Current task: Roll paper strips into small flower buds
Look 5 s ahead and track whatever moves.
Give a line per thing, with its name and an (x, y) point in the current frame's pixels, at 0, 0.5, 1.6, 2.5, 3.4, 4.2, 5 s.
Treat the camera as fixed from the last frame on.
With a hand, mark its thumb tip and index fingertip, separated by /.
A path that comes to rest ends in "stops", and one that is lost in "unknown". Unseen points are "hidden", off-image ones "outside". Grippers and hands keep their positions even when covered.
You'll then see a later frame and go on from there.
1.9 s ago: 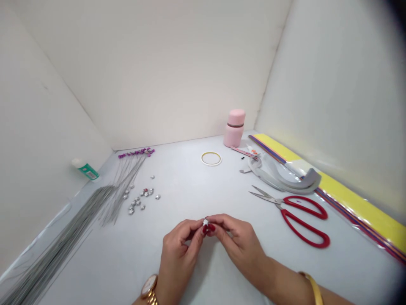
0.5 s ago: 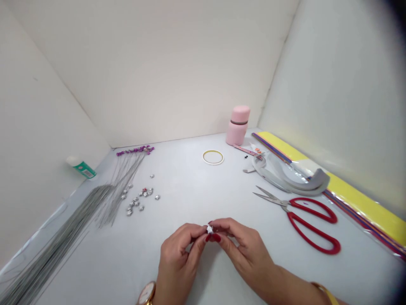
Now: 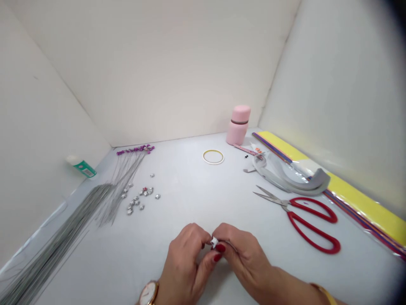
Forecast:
small silver folded paper bud: (214, 242) (218, 252) (217, 251) (213, 241) (216, 252) (213, 241) (213, 233)
left hand: (212, 248)/(212, 254) (214, 256)/(215, 270) (212, 256)/(219, 267) (211, 246)/(215, 252) (213, 255)/(208, 274) (212, 246)/(215, 266) (212, 237)/(214, 236)
right hand: (220, 242)/(216, 254) (226, 252)/(221, 263) (227, 250)/(223, 267) (222, 241)/(214, 250) (224, 254)/(220, 266) (220, 240)/(222, 262) (215, 223)/(217, 242)

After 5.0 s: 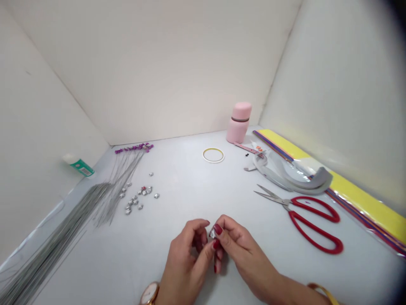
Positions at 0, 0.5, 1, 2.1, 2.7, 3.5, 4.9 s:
left hand: (212, 238)/(214, 237) (208, 239)/(218, 234) (209, 240)/(220, 235) (207, 244)/(211, 256) (207, 241)/(213, 257) (207, 243)/(215, 239) (202, 239)/(209, 239)
right hand: (216, 224)/(218, 243) (217, 230)/(215, 245) (217, 230)/(214, 245) (217, 238)/(220, 257) (217, 230)/(218, 252) (217, 234)/(215, 248) (214, 231)/(214, 246)

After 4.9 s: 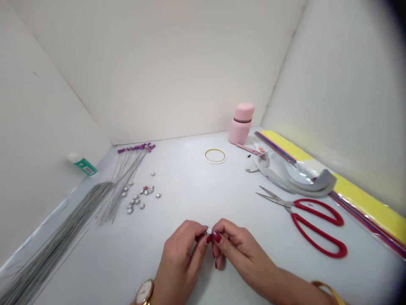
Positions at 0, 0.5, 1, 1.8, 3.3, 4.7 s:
small silver folded paper bud: (209, 231) (214, 239) (209, 237) hidden hidden hidden
bundle of silver-white paper strips: (293, 180) (293, 180) (293, 180) (293, 180) (291, 167) (207, 242)
left hand: (204, 239)/(210, 240) (208, 243)/(216, 254) (205, 239)/(211, 244) (161, 214)/(157, 201) (205, 235)/(208, 235) (206, 233)/(202, 245)
right hand: (216, 232)/(215, 247) (217, 233)/(215, 251) (213, 243)/(212, 251) (207, 235)/(211, 249) (268, 162)/(264, 165) (203, 248)/(206, 249)

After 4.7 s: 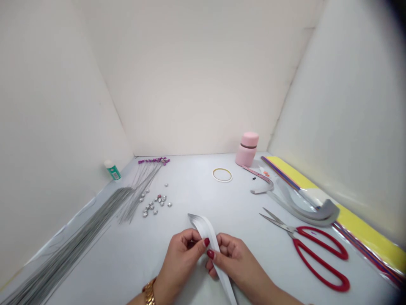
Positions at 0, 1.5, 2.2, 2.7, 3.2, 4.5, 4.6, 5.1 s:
bundle of silver-white paper strips: (211, 244) (340, 192) (293, 198) stops
single silver-white paper strip: hidden (202, 229) (210, 228) (212, 217) (221, 228) (215, 224) (215, 232) (214, 236)
left hand: (211, 238)/(206, 250) (204, 234)/(198, 249) (205, 232)/(203, 248) (183, 216)/(182, 235) (215, 269)/(236, 257) (205, 249)/(217, 241) (206, 246)/(216, 235) (203, 242)/(209, 233)
right hand: (207, 250)/(209, 254) (337, 184)/(341, 193) (231, 236)/(225, 210) (239, 214)/(232, 220) (224, 249)/(228, 270) (235, 228)/(227, 226) (230, 239)/(220, 235) (225, 235)/(219, 229)

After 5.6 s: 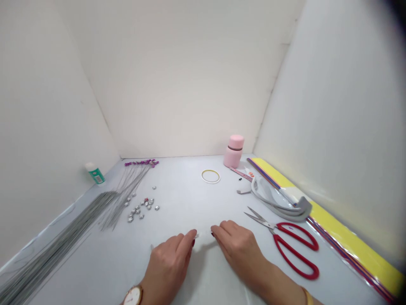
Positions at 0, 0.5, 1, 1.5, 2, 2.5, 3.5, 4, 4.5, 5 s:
single silver-white paper strip: (202, 234) (203, 243) (207, 242) (195, 246) (194, 237) (194, 238) (201, 254) (209, 257) (208, 250) (207, 252)
left hand: (190, 245)/(197, 234) (194, 246)/(201, 246) (203, 249)/(208, 255) (185, 226)/(186, 237) (181, 224)/(183, 233) (183, 226)/(184, 234) (199, 242)/(198, 252) (202, 252)/(205, 265) (203, 251)/(203, 273) (204, 252)/(208, 259)
right hand: (218, 233)/(214, 240) (207, 236)/(208, 242) (204, 242)/(208, 244) (199, 259)/(192, 244) (210, 247)/(201, 230) (214, 236)/(207, 239) (198, 255)/(202, 220) (208, 233)/(208, 244) (213, 226)/(206, 235) (204, 240)/(204, 242)

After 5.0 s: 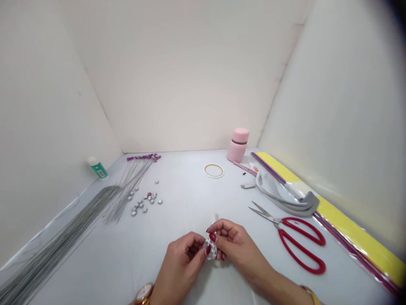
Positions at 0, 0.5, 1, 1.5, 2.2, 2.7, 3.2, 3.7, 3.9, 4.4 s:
single silver-white paper strip: (212, 246) (209, 238) (215, 232) (213, 232) (214, 231) (212, 234) stops
left hand: (208, 246)/(213, 253) (206, 244)/(208, 263) (207, 252)/(213, 263) (208, 245)/(214, 253) (205, 252)/(214, 259) (211, 244)/(217, 263) (204, 246)/(210, 253) stops
right hand: (209, 234)/(209, 236) (216, 221)/(216, 235) (211, 232)/(218, 248) (209, 230)/(216, 243) (208, 234)/(216, 248) (209, 231)/(215, 243) stops

